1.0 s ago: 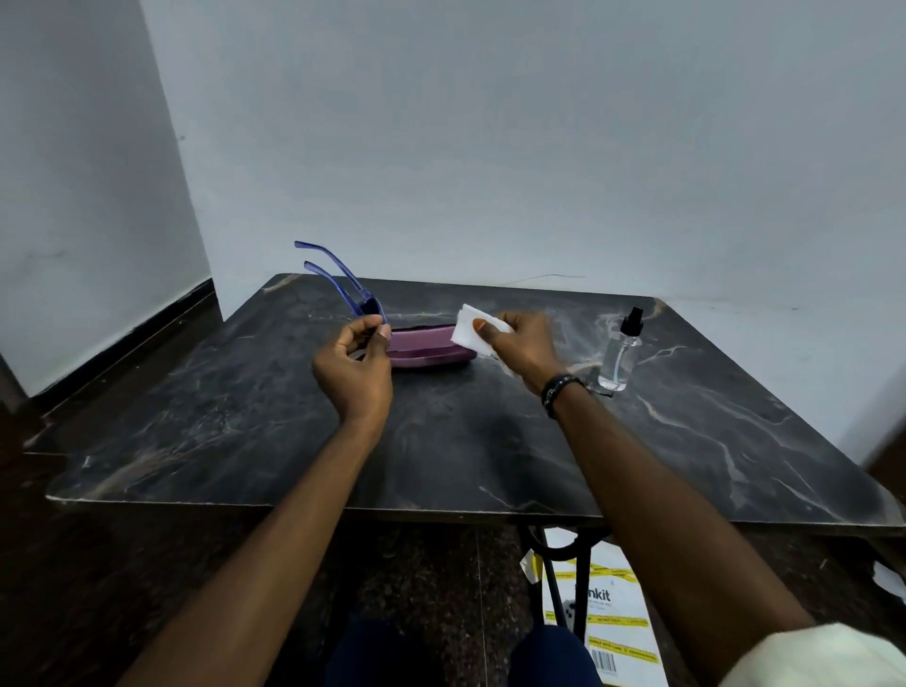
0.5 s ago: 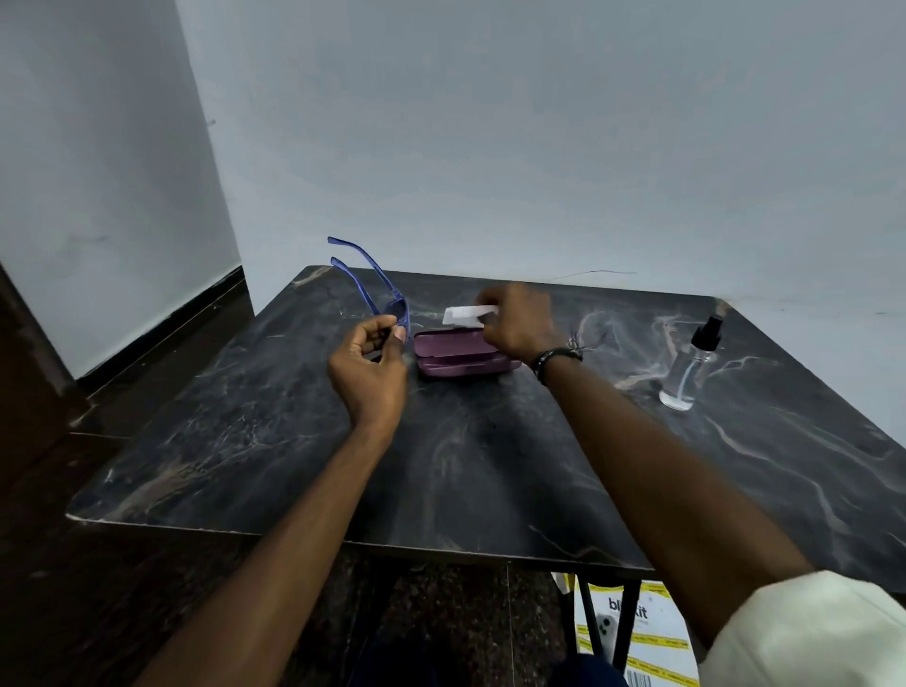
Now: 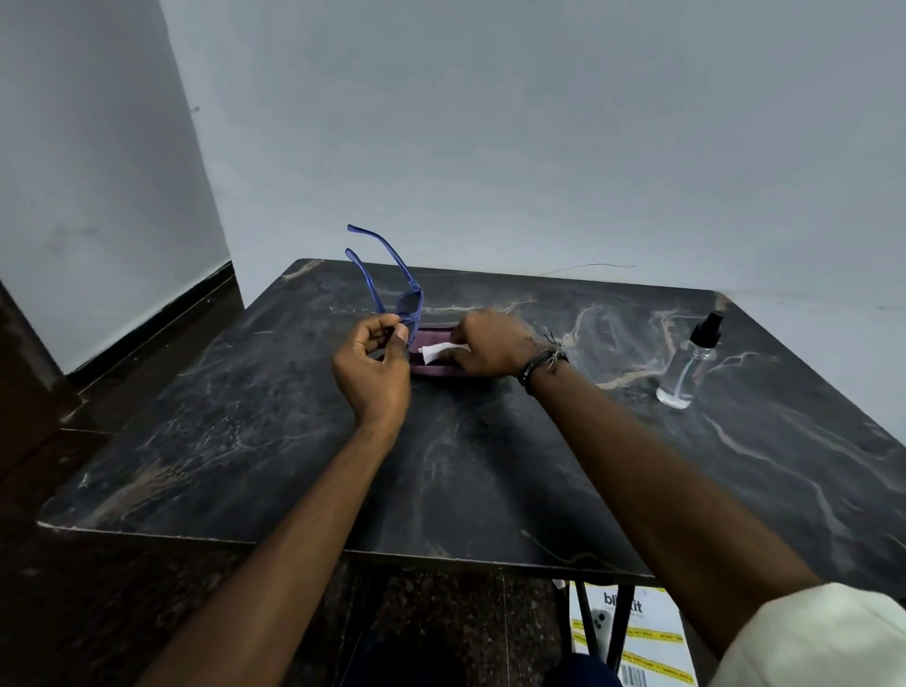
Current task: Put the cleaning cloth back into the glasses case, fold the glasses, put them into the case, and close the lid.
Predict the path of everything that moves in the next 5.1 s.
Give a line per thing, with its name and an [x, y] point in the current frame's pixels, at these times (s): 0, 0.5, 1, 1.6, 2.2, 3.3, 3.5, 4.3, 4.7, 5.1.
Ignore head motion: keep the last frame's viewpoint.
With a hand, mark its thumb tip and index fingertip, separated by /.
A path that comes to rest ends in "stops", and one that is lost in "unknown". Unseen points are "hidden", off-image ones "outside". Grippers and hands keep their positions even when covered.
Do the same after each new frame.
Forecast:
blue-framed glasses: [406, 316] [420, 313] [446, 310] [466, 335] [460, 339] [464, 362] [470, 362] [474, 372] stops
white cleaning cloth: [443, 351] [450, 364] [481, 387] stops
purple glasses case: [447, 357] [447, 357] [447, 357] [447, 357] [447, 357] [465, 363] stops
left hand: [400, 332]/[397, 321] [408, 329]/[401, 315] [413, 326]/[403, 313] [429, 330]/[416, 313] [411, 344]/[409, 316] [417, 365]/[432, 354] [448, 369]/[439, 355] [448, 385]/[443, 366] [449, 390]/[427, 323] [434, 375]/[430, 320]
right hand: [440, 349]/[463, 355] [448, 384]/[441, 351] [481, 329]/[493, 342] [510, 306]/[515, 302] [511, 334]/[505, 331] [509, 366]/[495, 348] [510, 368]/[498, 351] [512, 374]/[503, 361] [508, 369]/[504, 353] [496, 398]/[510, 326]

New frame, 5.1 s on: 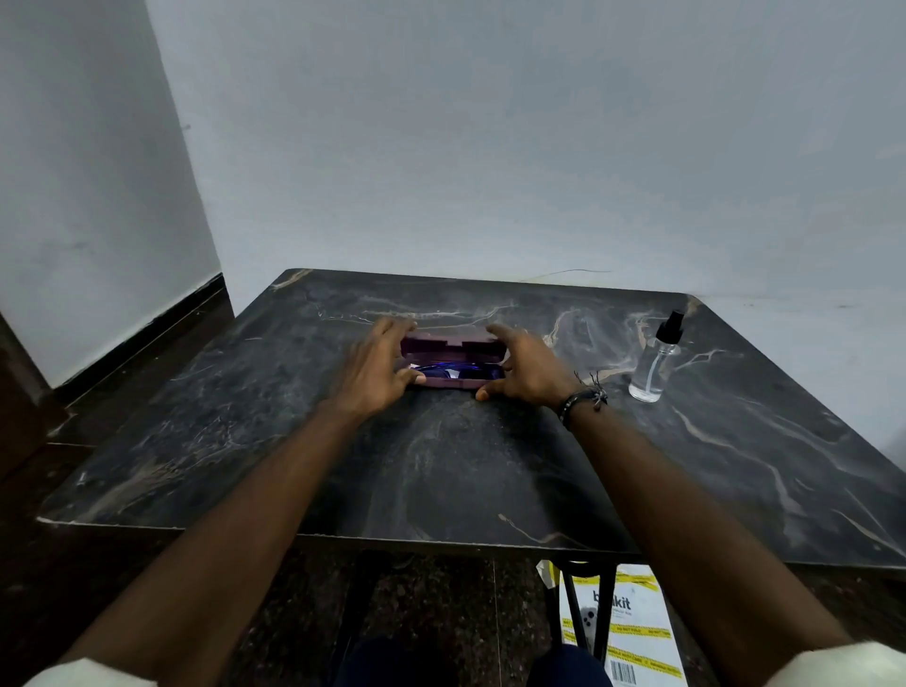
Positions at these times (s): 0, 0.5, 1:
left hand: [417, 375]/[413, 323] [416, 386]/[420, 355] [413, 387]/[419, 367]
right hand: [477, 396]/[489, 328] [474, 389]/[478, 350] [476, 387]/[483, 366]

